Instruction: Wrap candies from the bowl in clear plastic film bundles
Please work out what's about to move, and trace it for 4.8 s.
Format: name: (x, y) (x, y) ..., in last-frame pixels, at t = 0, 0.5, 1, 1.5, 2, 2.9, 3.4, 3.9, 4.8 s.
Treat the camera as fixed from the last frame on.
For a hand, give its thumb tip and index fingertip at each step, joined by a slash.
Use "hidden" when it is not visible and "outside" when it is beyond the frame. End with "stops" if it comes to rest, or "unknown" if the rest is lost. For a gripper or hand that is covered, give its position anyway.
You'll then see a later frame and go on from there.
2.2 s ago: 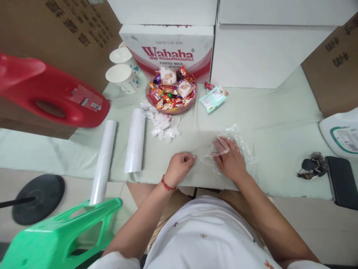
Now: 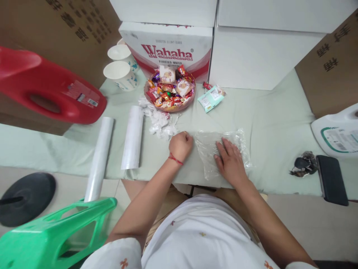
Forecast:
left hand: (191, 138)/(190, 142) (220, 145)/(216, 138) (227, 155)/(217, 138) unknown
right hand: (217, 156)/(217, 144) (218, 159)/(216, 145) (232, 138)/(229, 137) (213, 134)/(216, 133) (223, 126)/(226, 126) (219, 121)/(219, 124) unknown

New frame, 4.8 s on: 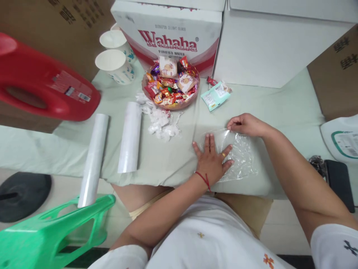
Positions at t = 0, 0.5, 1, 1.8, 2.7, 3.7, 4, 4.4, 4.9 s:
clear plastic film sheet: (233, 153) (232, 154) (231, 156) (226, 154) (226, 156) (228, 169) stops
dark red wrapped candy: hidden hidden hidden hidden hidden (216, 154) (217, 153) (222, 155) (225, 155)
right hand: (228, 129)/(229, 130) (229, 119)/(232, 121) (233, 112)/(238, 113) (173, 91)/(172, 87) unknown

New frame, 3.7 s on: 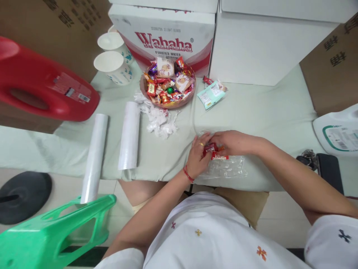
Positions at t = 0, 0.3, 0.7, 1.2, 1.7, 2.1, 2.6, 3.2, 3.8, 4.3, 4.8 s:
clear plastic film sheet: (223, 163) (223, 163) (223, 163) (223, 163) (223, 163) (228, 161) (226, 159) (226, 164) (224, 157) (221, 154) (225, 158)
dark red wrapped candy: (211, 148) (212, 147) (216, 150) (219, 150) (228, 146) (224, 151) (224, 151) (224, 151) (224, 151) (219, 149) (223, 157)
red and orange wrapped candy: (220, 157) (222, 154) (222, 156) (225, 155) (226, 160) (226, 160) (226, 160) (226, 160) (226, 160) (225, 158) (229, 160)
left hand: (209, 150)/(212, 136) (212, 149)/(209, 140) (210, 148)/(213, 151) (215, 154)/(218, 148) (218, 145)/(226, 143) (219, 144)/(224, 135) (210, 139)/(212, 139) (200, 175)/(207, 167) (198, 168)/(203, 168) (199, 152)/(200, 146) (208, 162)/(204, 168)
right hand: (220, 154)/(213, 149) (225, 157)/(225, 148) (226, 159)/(222, 154) (227, 159)/(223, 149) (230, 156)/(225, 156) (231, 146)/(228, 138) (236, 144)/(238, 144) (250, 162)/(242, 160) (243, 161)/(239, 161) (243, 148)/(244, 146) (210, 176)/(206, 168)

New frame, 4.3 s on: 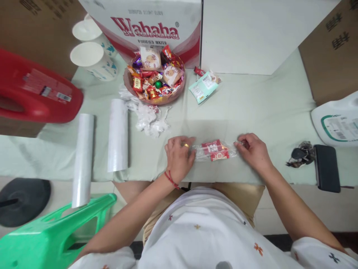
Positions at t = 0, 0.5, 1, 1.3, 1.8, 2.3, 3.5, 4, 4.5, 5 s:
clear plastic film sheet: (215, 151) (218, 156) (225, 148) (225, 152) (214, 152) (220, 150) (216, 155) (282, 143) (296, 57) (296, 57)
dark red wrapped candy: (211, 146) (213, 156) (217, 154) (220, 153) hidden hidden hidden hidden hidden hidden
red and orange wrapped candy: (219, 155) (222, 157) (224, 157) (225, 157) (223, 152) (221, 147) (217, 153) (280, 141) hidden hidden
left hand: (193, 149)/(194, 143) (201, 159)/(197, 166) (212, 157)/(222, 154) (214, 158)/(221, 156) (213, 153)/(213, 149) (214, 164)/(221, 156) (216, 144)/(208, 153) (201, 152)/(198, 155) (176, 149)/(179, 155) (134, 115)/(134, 120)
right hand: (238, 143)/(240, 141) (205, 174)/(200, 166) (220, 154)/(221, 146) (232, 138)/(237, 134) (219, 159)/(212, 157) (221, 172)/(215, 158) (221, 156)/(218, 148) (289, 139)/(305, 134) (260, 140)/(256, 140) (241, 145)/(238, 144)

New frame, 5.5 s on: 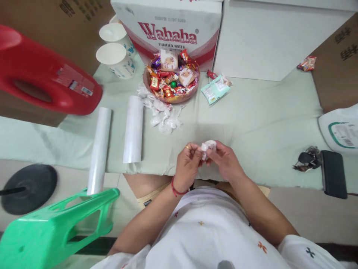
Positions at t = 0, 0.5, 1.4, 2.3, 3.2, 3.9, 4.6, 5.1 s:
clear plastic film sheet: (208, 149) (197, 151) (214, 156) (222, 150) (210, 148) (218, 148) (214, 148) (216, 144)
left hand: (204, 146)/(200, 153) (191, 147)/(187, 153) (195, 142)/(196, 153) (204, 149)/(198, 154) (198, 141)/(197, 150) (211, 154)/(202, 161) (206, 153)/(202, 161) (196, 140)/(196, 151)
right hand: (208, 150)/(204, 148) (246, 139)/(244, 142) (213, 152)/(212, 154) (247, 141)/(241, 145) (215, 147)/(216, 150) (229, 146)/(232, 151) (223, 148)/(223, 151) (235, 149)/(235, 154)

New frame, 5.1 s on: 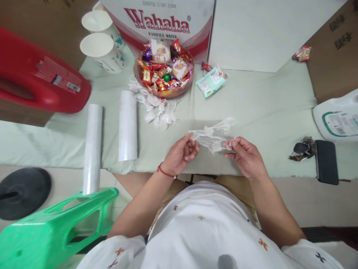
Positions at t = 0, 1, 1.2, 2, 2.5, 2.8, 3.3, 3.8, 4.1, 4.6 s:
clear plastic film sheet: (213, 137) (220, 145) (214, 153) (203, 154) (210, 160) (212, 154) (212, 138) (212, 132) stops
left hand: (193, 133)/(193, 145) (195, 143)/(198, 147) (191, 140)/(192, 146) (185, 141)/(183, 150) (213, 139)/(210, 144) (200, 126)/(195, 139) (192, 119)/(190, 124) (189, 113)/(189, 119) (188, 113)/(189, 116) (190, 114)/(190, 116)
right hand: (232, 141)/(232, 146) (243, 153)/(242, 158) (234, 167)/(232, 169) (219, 132)/(221, 138) (216, 138)/(215, 142) (224, 146)/(225, 147) (232, 121)/(232, 122) (203, 151)/(199, 150) (213, 156)/(205, 154) (223, 156)/(217, 154)

